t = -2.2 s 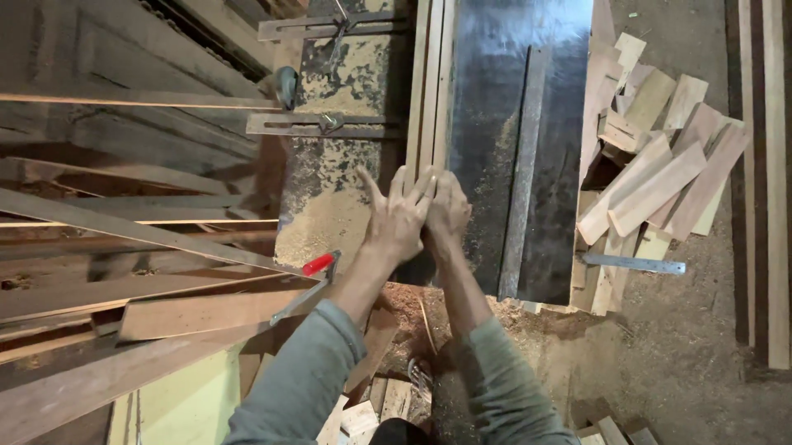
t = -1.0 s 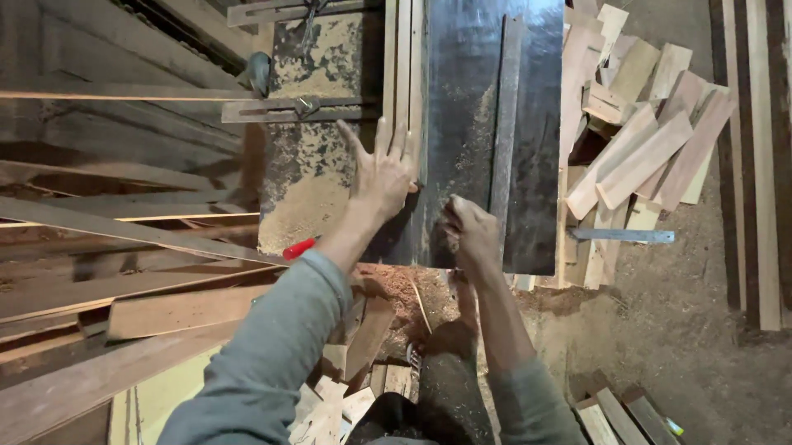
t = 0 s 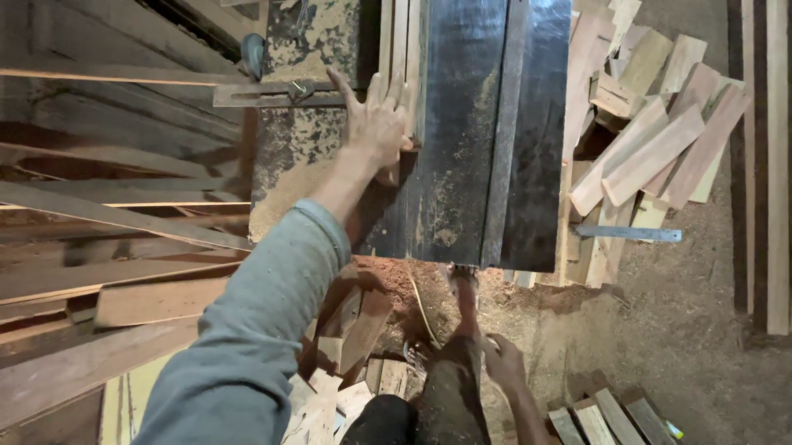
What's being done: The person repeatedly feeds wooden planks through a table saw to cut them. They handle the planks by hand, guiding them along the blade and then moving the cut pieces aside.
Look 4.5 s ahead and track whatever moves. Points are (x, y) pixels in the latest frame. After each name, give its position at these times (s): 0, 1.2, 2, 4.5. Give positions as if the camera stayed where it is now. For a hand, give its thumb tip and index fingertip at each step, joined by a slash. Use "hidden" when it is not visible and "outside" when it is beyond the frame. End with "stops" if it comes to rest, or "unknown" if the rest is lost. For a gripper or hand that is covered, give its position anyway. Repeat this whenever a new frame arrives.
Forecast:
pinkish wooden plank sawn into slats: (407, 64) (412, 31) (414, 43) outside
left hand: (416, 146)/(409, 85) (423, 123)/(414, 57) (418, 94)/(415, 29) outside
right hand: (481, 335)/(482, 333) (485, 108)/(482, 107) (513, 142)/(516, 127) (497, 134)/(509, 118)

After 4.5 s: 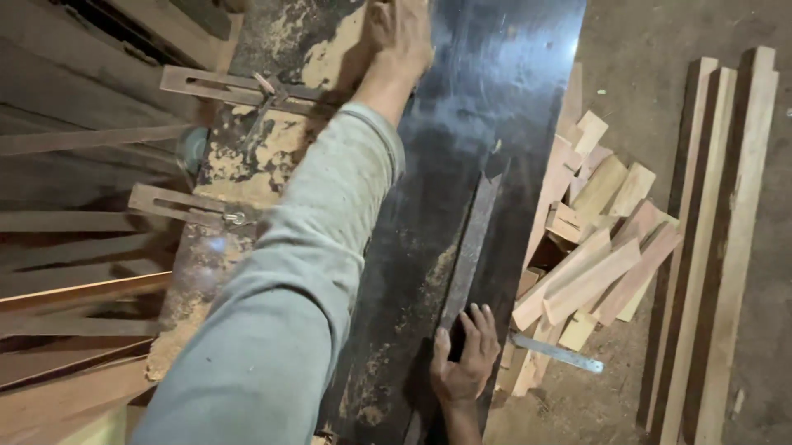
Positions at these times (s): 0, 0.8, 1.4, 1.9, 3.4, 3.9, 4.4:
pinkish wooden plank sawn into slats: (418, 15) (555, 342) (665, 357) outside outside hidden hidden
left hand: (423, 46)/(421, 13) outside/(473, 430) outside outside outside outside outside
right hand: (445, 329)/(461, 313) (511, 372)/(558, 332) (636, 357)/(662, 350) outside outside outside (462, 378)/(470, 382)

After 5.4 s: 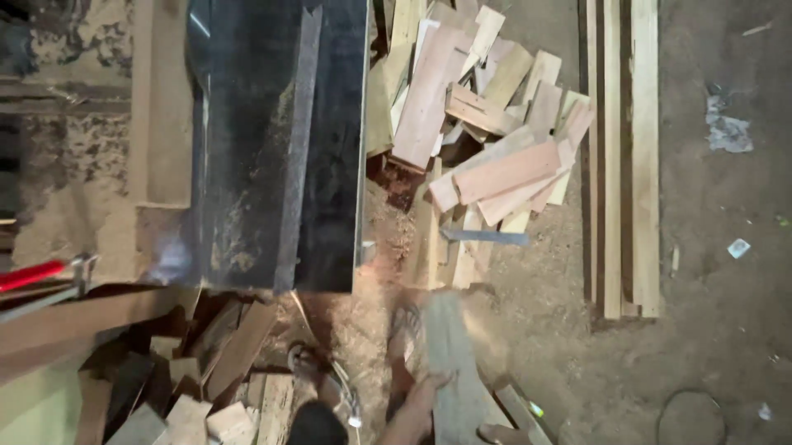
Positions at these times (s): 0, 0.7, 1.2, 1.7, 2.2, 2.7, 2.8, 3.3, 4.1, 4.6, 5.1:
rough yellowish wooden plank: (455, 371) (346, 348) (213, 248) (182, 229) (197, 195) (191, 178) (194, 176) (188, 164) (184, 142) (173, 129) (169, 113)
left hand: (453, 376)/(453, 371) outside/(304, 391) (217, 369)/(208, 318) (172, 360)/(158, 297) (177, 335)/(167, 275) (160, 324)/(153, 257) (161, 325)/(153, 257) (173, 344)/(176, 282) (148, 308)/(174, 267) (142, 302)/(164, 255) (144, 287)/(165, 241)
right hand: (489, 408)/(480, 398) (326, 379)/(345, 359) (187, 258)/(224, 227) (173, 204)/(215, 199) (197, 181)/(222, 180) (211, 170)/(225, 177) (211, 167)/(225, 175) (198, 155)/(210, 175) (198, 135)/(211, 151) (193, 121)/(208, 149) (191, 106)/(205, 133)

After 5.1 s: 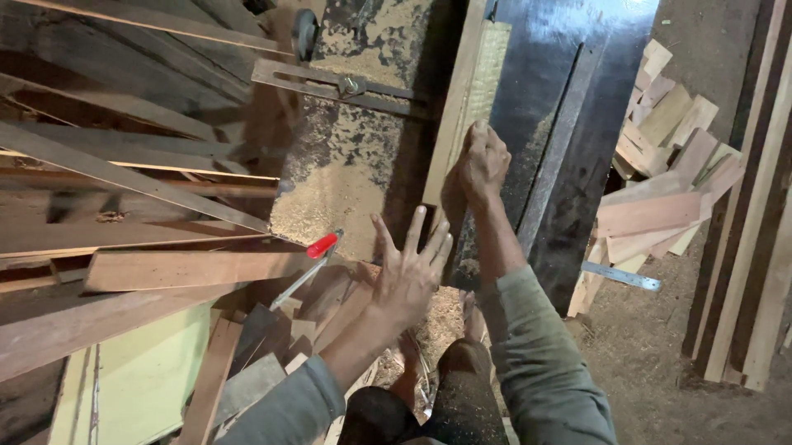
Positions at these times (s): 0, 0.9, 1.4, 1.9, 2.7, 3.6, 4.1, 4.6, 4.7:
rough yellowish wooden plank: (474, 130) (477, 115) (477, 102) (480, 83) (484, 68) (486, 60) (485, 57) (485, 40) (486, 38)
left hand: (422, 278)/(448, 243) (430, 250)/(446, 229) (431, 247)/(445, 214) (438, 226)/(450, 204) (443, 203)/(459, 178) (446, 176)/(465, 145) (441, 99)/(443, 81) stops
right hand: (482, 124)/(469, 146) (473, 154)/(473, 149) (473, 139)/(476, 130) (478, 128)/(481, 122) (484, 109)/(480, 109) (479, 135)/(475, 123) (484, 114)/(478, 108) (488, 100)/(478, 96) (487, 97)/(477, 91)

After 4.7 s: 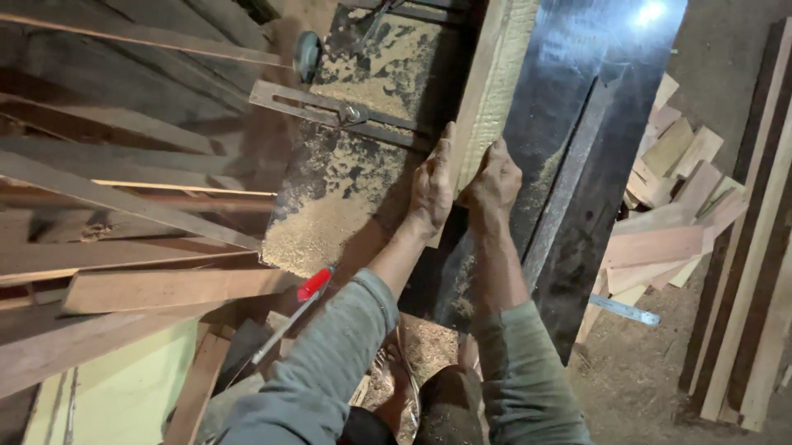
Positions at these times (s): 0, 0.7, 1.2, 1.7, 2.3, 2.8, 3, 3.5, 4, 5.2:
rough yellowish wooden plank: (497, 80) (500, 72) (502, 63) (506, 53) (509, 41) (514, 30) (516, 26) (521, 11) outside outside
left hand: (447, 138)/(455, 121) (449, 139)/(458, 119) (451, 139)/(458, 119) (452, 140)/(456, 117) (454, 139)/(462, 123) (454, 144)/(458, 124) (455, 140)/(462, 124) (455, 140)/(466, 126) (457, 144)/(460, 122) (460, 154)/(465, 146)
right hand: (496, 140)/(485, 131) (506, 123)/(481, 134) (513, 109)/(491, 134) (519, 101)/(494, 134) (520, 88)/(494, 114) (525, 72)/(491, 108) (524, 72)/(508, 81) (526, 54)/(510, 61) (533, 40)/(516, 47) outside

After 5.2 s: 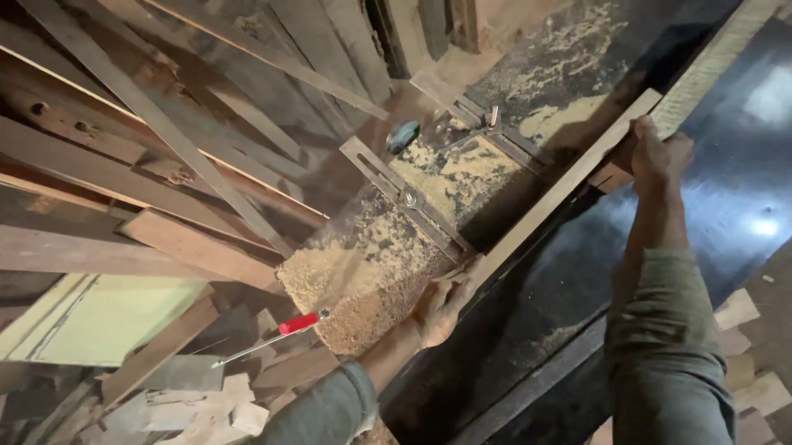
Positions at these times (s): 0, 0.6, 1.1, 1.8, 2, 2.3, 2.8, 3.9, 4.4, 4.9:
rough yellowish wooden plank: (705, 68) (630, 216) outside outside (393, 406) (404, 385) (423, 365) (444, 339) (451, 332) (469, 316)
left hand: (471, 283)/(484, 275) (467, 270)/(481, 252) (321, 442)/outside outside/(388, 438) (379, 422)/(375, 414) outside outside/(326, 437) outside/(376, 386) (335, 437)/(372, 411) (350, 421)/(388, 397)
right hand: (641, 116)/(648, 136) (560, 268)/(564, 280) outside outside (344, 432)/(399, 413) (387, 400)/(406, 386) (422, 376)/(436, 364) (446, 347)/(458, 332) (458, 335)/(468, 323) (475, 319)/(487, 310)

